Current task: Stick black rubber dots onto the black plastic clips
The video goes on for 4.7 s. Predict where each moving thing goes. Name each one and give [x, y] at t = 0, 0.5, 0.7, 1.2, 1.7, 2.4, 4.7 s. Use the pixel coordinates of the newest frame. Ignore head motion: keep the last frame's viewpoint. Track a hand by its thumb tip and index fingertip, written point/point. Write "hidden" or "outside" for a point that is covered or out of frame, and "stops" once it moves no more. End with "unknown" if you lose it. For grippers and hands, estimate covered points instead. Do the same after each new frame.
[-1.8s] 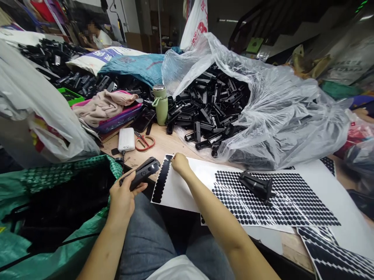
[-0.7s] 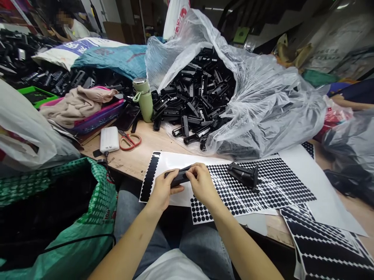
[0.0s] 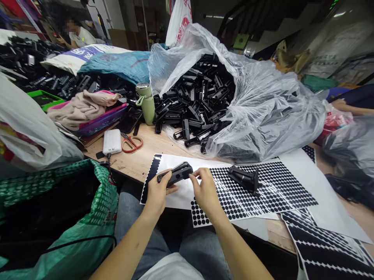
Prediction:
black plastic clip: [192, 142] [192, 142] [191, 139] [183, 171] [185, 177] [181, 182] hidden
small black rubber strip: [192, 176] [186, 180] [199, 181] [204, 168] hidden hidden hidden
left hand: [171, 170]/[170, 168] [146, 158]/[134, 146] [196, 146]/[196, 143] [175, 165]/[176, 166] [176, 171]/[178, 174] [172, 175]/[175, 180] [165, 127]/[159, 116]
right hand: [191, 175]/[191, 180] [195, 179]/[194, 184] [206, 182]/[206, 186] [205, 168]/[205, 175] [203, 175]/[203, 178] [199, 177]/[199, 181] [179, 184]/[181, 183]

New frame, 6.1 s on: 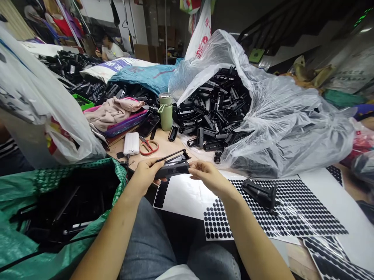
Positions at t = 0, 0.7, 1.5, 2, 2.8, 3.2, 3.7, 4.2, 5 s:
black plastic clip: [172, 167] [180, 178] [180, 179] [187, 181] [194, 182] [200, 179] [182, 173] [189, 175] [198, 176]
left hand: [165, 161]/[168, 161] [174, 171]/[176, 168] [176, 173]/[178, 170] [182, 175]/[183, 175] [192, 176]/[193, 178] [194, 183]/[197, 175] [182, 185]/[179, 169] [189, 184]/[187, 169] [197, 184]/[192, 169]
right hand: [189, 168]/[192, 173] [194, 177]/[197, 181] [195, 179]/[197, 183] [221, 183]/[223, 185] [200, 182]/[200, 186] [208, 170]/[204, 174] [187, 166]/[186, 161] [198, 165]/[197, 161] [224, 183]/[224, 184]

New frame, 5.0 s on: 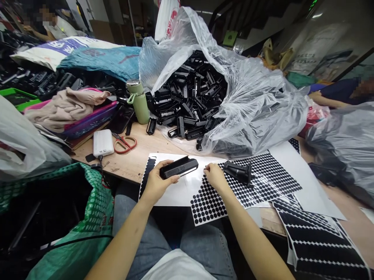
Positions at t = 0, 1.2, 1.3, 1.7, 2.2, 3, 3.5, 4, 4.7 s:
black plastic clip: [179, 167] [175, 175] [171, 180] [175, 182] [176, 182] [178, 183] [180, 184] [166, 186] hidden
left hand: [178, 175]/[172, 161] [179, 183]/[173, 169] [175, 186]/[170, 173] [177, 190]/[171, 178] [177, 190]/[171, 178] [185, 193]/[180, 176] [187, 193]/[182, 177] [160, 195]/[155, 179] [178, 134]/[178, 130]
right hand: [206, 170]/[206, 170] [186, 174]/[187, 177] [178, 170]/[180, 166] [148, 159]/[150, 156] unknown

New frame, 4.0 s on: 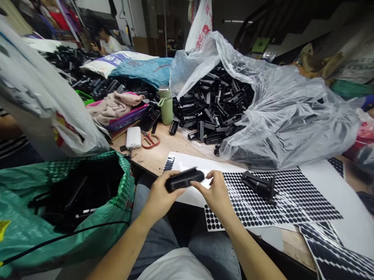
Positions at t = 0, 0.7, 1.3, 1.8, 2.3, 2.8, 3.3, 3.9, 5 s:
black plastic clip: [193, 136] [194, 135] [145, 150] [139, 159] [151, 162] [164, 164] [180, 171] [193, 176] [197, 178]
white sheet of black rubber strips: [191, 170] [191, 170] [191, 170] [191, 170] [181, 182] [195, 180] stops
small black rubber strip: hidden hidden hidden hidden [176, 150] [169, 165] hidden hidden hidden
left hand: [178, 187]/[175, 172] [197, 136]/[198, 132] [140, 150]/[140, 154] [135, 158]/[134, 160] [140, 159]/[143, 158] [155, 160]/[161, 159] [177, 165]/[180, 165] [190, 168]/[194, 170] [192, 172]/[192, 170]
right hand: [195, 181]/[207, 180] [213, 186]/[216, 188] [171, 160]/[174, 157] [173, 159]/[175, 156] [179, 149]/[180, 153] [174, 162]/[177, 167] [187, 169]/[191, 174] [200, 174]/[201, 178] [225, 170]/[224, 173]

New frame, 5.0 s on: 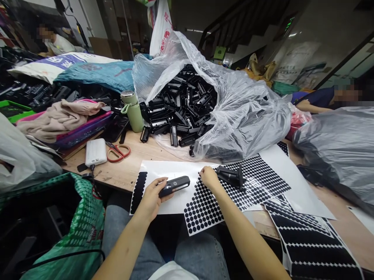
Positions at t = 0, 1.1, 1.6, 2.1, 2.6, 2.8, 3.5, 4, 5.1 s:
black plastic clip: [174, 186] [173, 187] [170, 174] hidden hidden hidden hidden hidden hidden
black plastic clip: [145, 135] [145, 135] [145, 135] [141, 132] [170, 169] [179, 175] [184, 178] [176, 176] [172, 184]
small black rubber strip: hidden hidden hidden [180, 184] [183, 170] [174, 180] hidden hidden hidden
left hand: [167, 181]/[167, 178] [170, 182]/[169, 181] [166, 177]/[168, 175] [149, 136]/[149, 134] [162, 165]/[163, 167] [172, 172]/[171, 175] [176, 174]/[173, 178] [168, 173]/[165, 178] [166, 178]/[165, 182]
right hand: [201, 172]/[201, 174] [181, 182]/[180, 186] [170, 183]/[169, 186] [185, 184]/[185, 190] [188, 167]/[188, 174] [179, 177]/[178, 183] [183, 181]/[182, 186] [194, 172]/[200, 171] [180, 179]/[179, 184]

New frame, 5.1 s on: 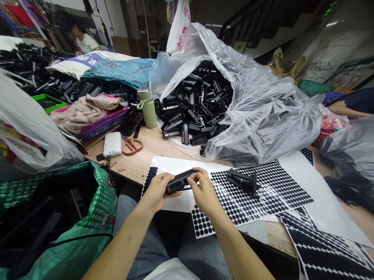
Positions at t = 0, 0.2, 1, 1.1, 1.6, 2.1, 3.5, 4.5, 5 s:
black plastic clip: [171, 134] [171, 134] [171, 134] [172, 134] [157, 149] [186, 153] [186, 153] [184, 153] [193, 177]
white sheet of black rubber strips: [179, 195] [179, 195] [179, 195] [179, 195] [179, 195] [179, 195] [241, 203] [205, 184] [209, 183]
sheet of black rubber dots: [252, 195] [252, 195] [252, 195] [252, 195] [252, 195] [247, 195] [257, 174] [265, 190] [274, 189]
black plastic stand with flared base: [243, 181] [243, 181] [243, 181] [243, 181] [243, 181] [243, 181] [248, 164] [250, 167] [256, 168]
left hand: [176, 175]/[175, 179] [176, 177]/[175, 181] [164, 141]/[163, 132] [169, 135]/[173, 128] [157, 150]/[160, 154] [195, 214]/[217, 207] [206, 179]/[211, 172] [172, 155]/[174, 152] [185, 170]/[185, 174]
right hand: [190, 177]/[189, 182] [188, 178]/[188, 183] [189, 185]/[193, 185] [195, 187]/[197, 187] [179, 165]/[182, 162] [277, 218]/[278, 222] [339, 213]/[341, 213] [355, 204]/[364, 204] [211, 190]/[210, 192]

